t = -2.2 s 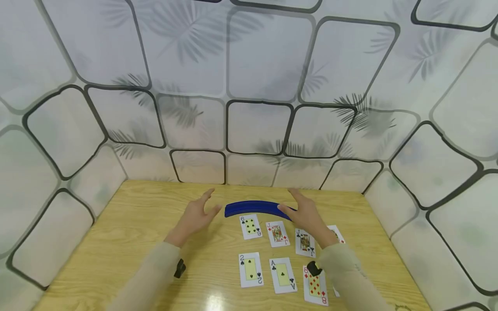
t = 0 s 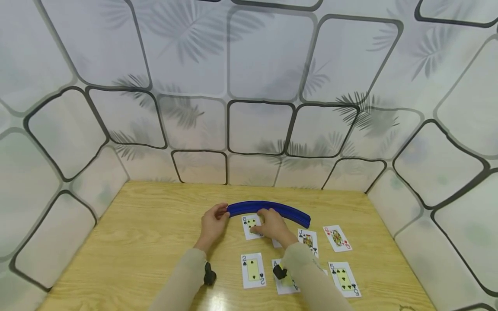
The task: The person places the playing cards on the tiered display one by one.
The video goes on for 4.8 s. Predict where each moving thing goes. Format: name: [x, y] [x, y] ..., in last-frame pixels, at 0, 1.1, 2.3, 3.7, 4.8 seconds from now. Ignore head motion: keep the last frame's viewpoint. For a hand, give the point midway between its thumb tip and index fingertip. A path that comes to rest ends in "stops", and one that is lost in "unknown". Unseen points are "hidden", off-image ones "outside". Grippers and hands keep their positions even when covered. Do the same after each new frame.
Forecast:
six of spades card: [252, 226] [253, 228] [251, 217] [242, 197] [239, 197]
right hand: [254, 220] [254, 222] [256, 207] [248, 191] [244, 190]

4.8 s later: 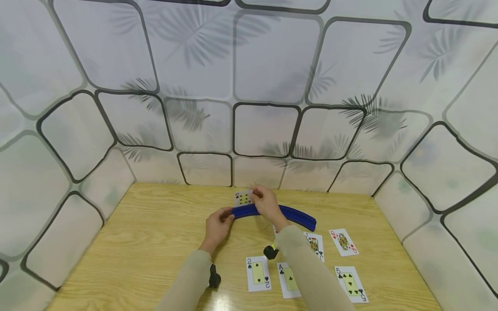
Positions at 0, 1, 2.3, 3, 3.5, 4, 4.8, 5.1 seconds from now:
right hand: [249, 192] [251, 192] [258, 223] [259, 258] [261, 267] [261, 268] [261, 260] [261, 253]

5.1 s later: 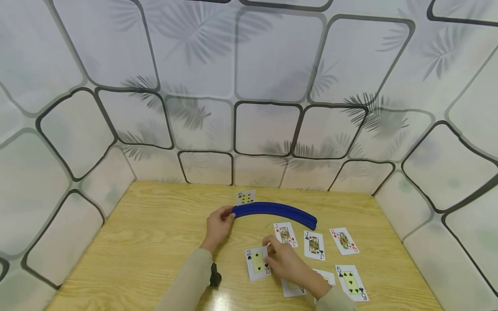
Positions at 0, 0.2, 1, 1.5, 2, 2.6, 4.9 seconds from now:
two of spades card: [258, 263] [260, 255] [267, 223] [268, 212] [268, 204] [269, 197] [267, 197]
right hand: [262, 252] [263, 248] [272, 218] [272, 208] [273, 200] [274, 193] [272, 194]

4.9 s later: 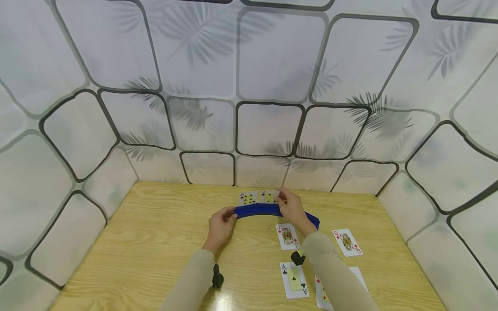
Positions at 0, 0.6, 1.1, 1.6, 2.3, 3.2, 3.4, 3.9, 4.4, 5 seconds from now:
jack of diamonds card: [288, 236] [288, 236] [288, 236] [288, 236] [287, 237] [283, 239] [283, 238] [286, 235] [289, 221] [292, 207]
right hand: [274, 194] [281, 204] [286, 218] [287, 225] [286, 230] [283, 233] [283, 233] [288, 225] [296, 212] [298, 201]

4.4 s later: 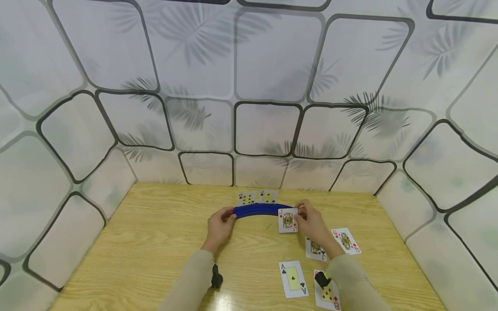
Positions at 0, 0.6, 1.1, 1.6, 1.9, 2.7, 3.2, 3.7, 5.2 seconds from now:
jack of diamonds card: [288, 220] [290, 207] [289, 202] stops
right hand: [295, 211] [297, 201] [296, 197] [297, 194] [297, 193] [296, 195] [297, 195] [295, 196] [318, 238]

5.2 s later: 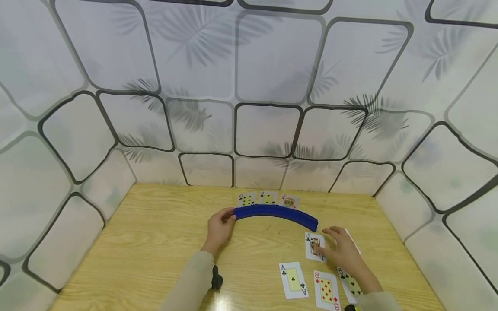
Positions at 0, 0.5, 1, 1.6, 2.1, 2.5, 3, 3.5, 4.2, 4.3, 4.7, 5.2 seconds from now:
jack of clubs card: [315, 247] [314, 247] [315, 247] [316, 245] [317, 238] [316, 228] [315, 216] [315, 210] stops
right hand: [317, 239] [318, 244] [317, 243] [320, 241] [323, 231] [323, 221] [323, 211] [323, 206] [321, 205] stops

